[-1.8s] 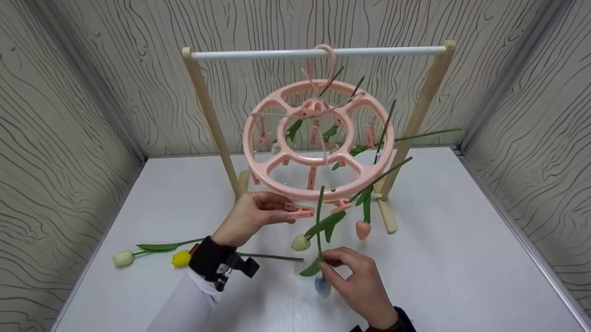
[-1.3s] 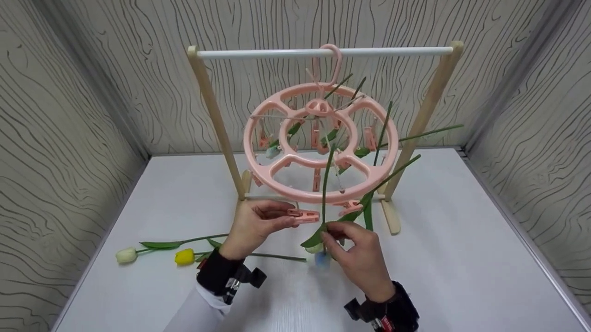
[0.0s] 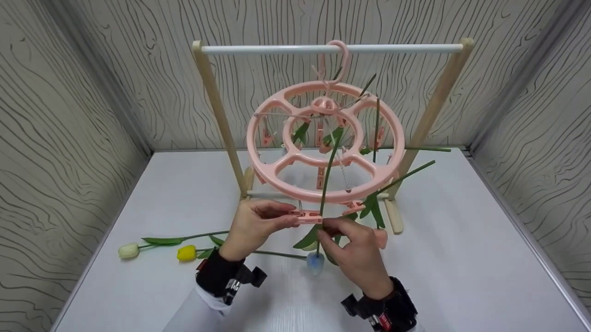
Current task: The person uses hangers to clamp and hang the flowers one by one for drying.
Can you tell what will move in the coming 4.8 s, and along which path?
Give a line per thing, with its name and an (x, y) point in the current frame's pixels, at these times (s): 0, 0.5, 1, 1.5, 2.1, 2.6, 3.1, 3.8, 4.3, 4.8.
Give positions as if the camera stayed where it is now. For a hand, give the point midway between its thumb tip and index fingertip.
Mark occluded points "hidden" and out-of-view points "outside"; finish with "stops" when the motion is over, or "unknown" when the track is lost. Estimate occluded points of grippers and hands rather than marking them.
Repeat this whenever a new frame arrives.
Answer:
pink round clip hanger: (324, 140) (323, 140) (324, 138) (323, 136) (322, 129) (322, 127) stops
blue tulip: (321, 214) (323, 210) (332, 213) (335, 213) (320, 209) (317, 207) (287, 197) stops
left hand: (304, 222) (303, 221) (304, 218) (301, 210) (300, 198) (297, 195) (262, 212) (260, 254) (264, 259) (264, 263)
right hand: (322, 236) (321, 237) (321, 236) (323, 232) (327, 234) (339, 240) (373, 250) (408, 248) (417, 253) (419, 257)

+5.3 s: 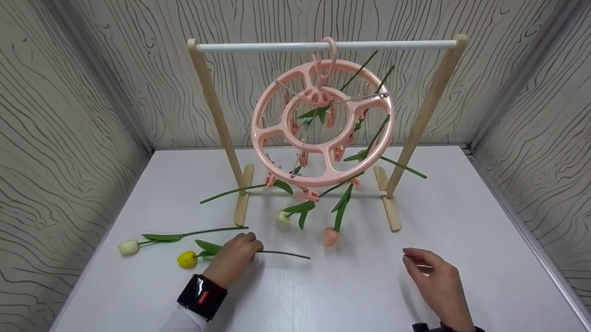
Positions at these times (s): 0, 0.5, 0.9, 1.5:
yellow tulip: (242, 252) (284, 257) (314, 265) (323, 272)
left hand: (265, 258) (295, 265) (325, 267) (336, 267)
right hand: (411, 262) (382, 274) (351, 279) (331, 290)

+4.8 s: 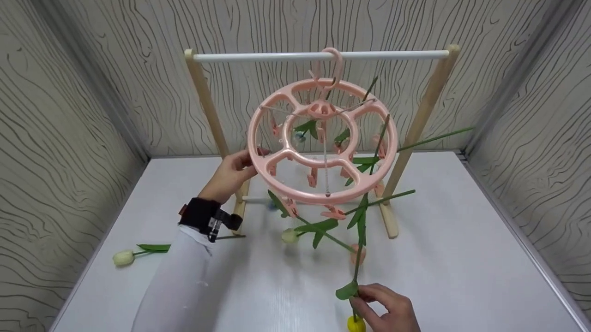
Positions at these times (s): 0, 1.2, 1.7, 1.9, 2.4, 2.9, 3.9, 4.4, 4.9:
yellow tulip: (356, 276) (370, 277) (390, 275) (392, 276) (366, 263) (344, 230) (335, 227) (335, 224) (323, 216)
left hand: (274, 168) (316, 206) (328, 218) (332, 220) (331, 222) (326, 226) (323, 227) (323, 223) (317, 216)
right hand: (358, 302) (369, 301) (384, 300) (385, 301) (367, 282) (349, 249) (340, 251) (335, 249) (336, 248)

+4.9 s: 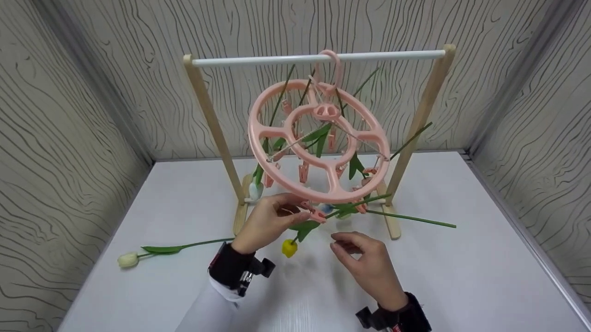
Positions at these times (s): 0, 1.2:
yellow tulip: (323, 218) (307, 212)
left hand: (317, 218) (291, 222)
right hand: (337, 249) (362, 257)

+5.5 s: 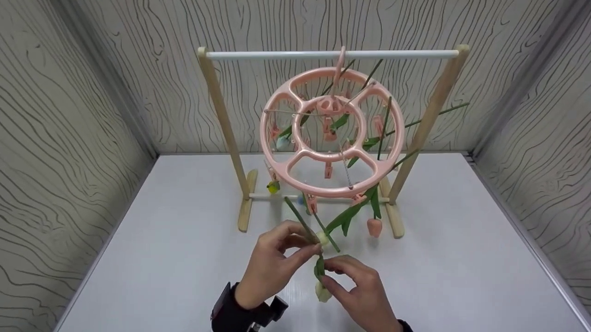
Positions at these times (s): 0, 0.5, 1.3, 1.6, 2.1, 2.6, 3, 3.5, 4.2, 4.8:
pink round clip hanger: (331, 131) (331, 131) (331, 131) (331, 130) (333, 131) (333, 131) (335, 136) (334, 136) (337, 141) (328, 145)
cream white tulip: (316, 246) (317, 249) (324, 253) (326, 257) (333, 258) (335, 259) (339, 260) (343, 258) (342, 234) (332, 224)
left hand: (326, 250) (294, 226) (261, 145) (271, 137) (277, 135) (284, 144) (288, 163) (305, 193) (307, 195) (307, 212)
right hand: (327, 278) (327, 282) (336, 288) (338, 291) (344, 292) (347, 295) (349, 296) (349, 294) (346, 268) (335, 255)

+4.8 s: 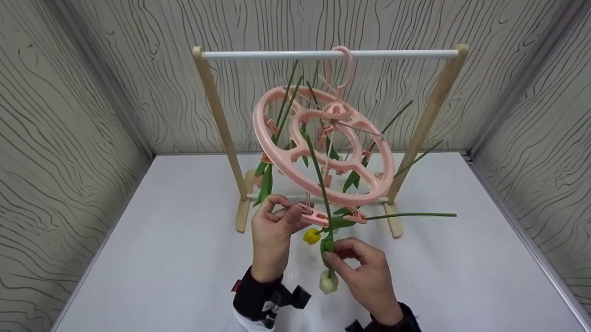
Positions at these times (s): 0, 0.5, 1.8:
cream white tulip: (330, 225) (327, 222) (316, 206)
left hand: (304, 213) (304, 215) (302, 196)
right hand: (332, 257) (330, 253) (326, 242)

